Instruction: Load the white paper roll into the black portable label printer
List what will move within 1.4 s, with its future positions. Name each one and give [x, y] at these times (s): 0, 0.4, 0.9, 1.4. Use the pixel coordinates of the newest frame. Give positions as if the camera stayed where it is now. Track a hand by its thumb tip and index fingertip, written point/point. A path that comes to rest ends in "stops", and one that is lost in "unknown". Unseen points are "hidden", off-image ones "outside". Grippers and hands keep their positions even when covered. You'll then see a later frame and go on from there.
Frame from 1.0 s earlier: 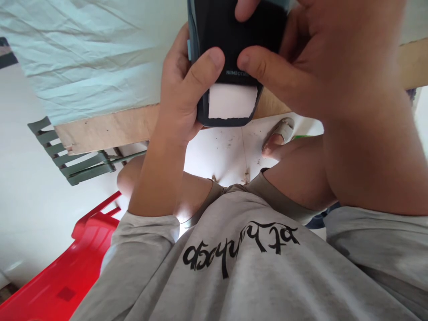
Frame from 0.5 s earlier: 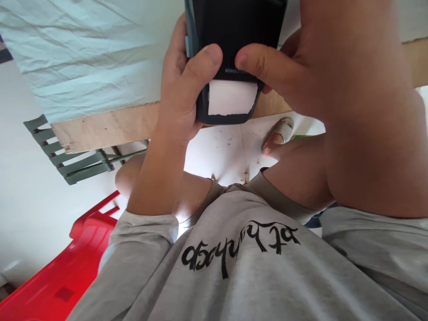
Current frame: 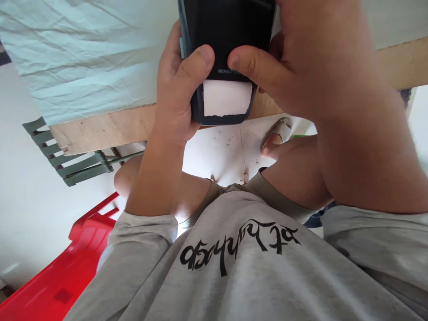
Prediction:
left hand: [206, 46]/[210, 26] [196, 42]/[219, 30] [185, 57]/[204, 39] [187, 65]/[194, 55]
right hand: [243, 42]/outside [234, 75]/outside stops

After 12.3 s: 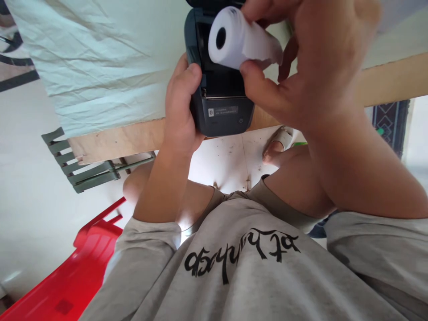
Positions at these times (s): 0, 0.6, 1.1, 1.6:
black portable label printer: [219, 76] [224, 73] [228, 71] [233, 70]
white paper roll: [242, 41] [228, 73] [233, 87] [234, 103]
right hand: [255, 69]/[242, 23] [256, 80]/[250, 79] unknown

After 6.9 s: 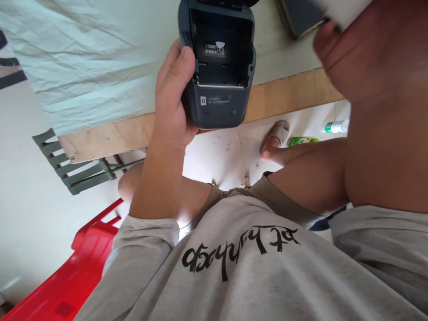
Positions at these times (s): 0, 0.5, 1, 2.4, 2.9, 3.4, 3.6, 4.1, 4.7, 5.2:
white paper roll: [344, 11] [288, 53] [292, 52] [314, 13] [290, 3] [253, 22] [236, 31] [230, 33] [219, 37] [217, 75]
left hand: [189, 43]/[209, 40] [189, 43]/[207, 39] [189, 43]/[208, 39] [192, 44]/[206, 39] [188, 43]/[203, 36] [189, 41]/[205, 33] [189, 40]/[210, 36] [192, 41]/[209, 36] [193, 40]/[209, 36] [198, 56]/[208, 40]
right hand: outside outside/[276, 18] [303, 36]/[281, 30] outside [290, 23]/outside unknown

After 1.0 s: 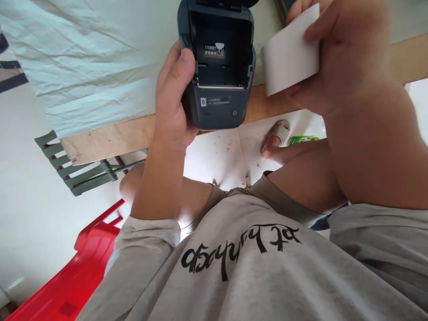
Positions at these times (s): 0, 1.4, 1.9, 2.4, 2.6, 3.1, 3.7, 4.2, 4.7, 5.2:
black portable label printer: [217, 62] [216, 61] [215, 61] [215, 64] [215, 65] [217, 63] [215, 61] [214, 60] [225, 57] [221, 67]
white paper roll: [292, 52] [314, 13] [289, 3] [252, 23] [235, 33] [229, 35] [219, 39] [216, 76] [225, 89] [224, 110]
left hand: [189, 45]/[208, 41] [192, 47]/[205, 41] [187, 45]/[203, 37] [188, 43]/[204, 35] [189, 42]/[209, 37] [192, 43]/[209, 37] [193, 42]/[208, 38] [197, 58]/[207, 42] [222, 96]/[208, 47] [216, 75]/[205, 39]
right hand: [303, 35]/[281, 30] outside [289, 23]/outside unknown

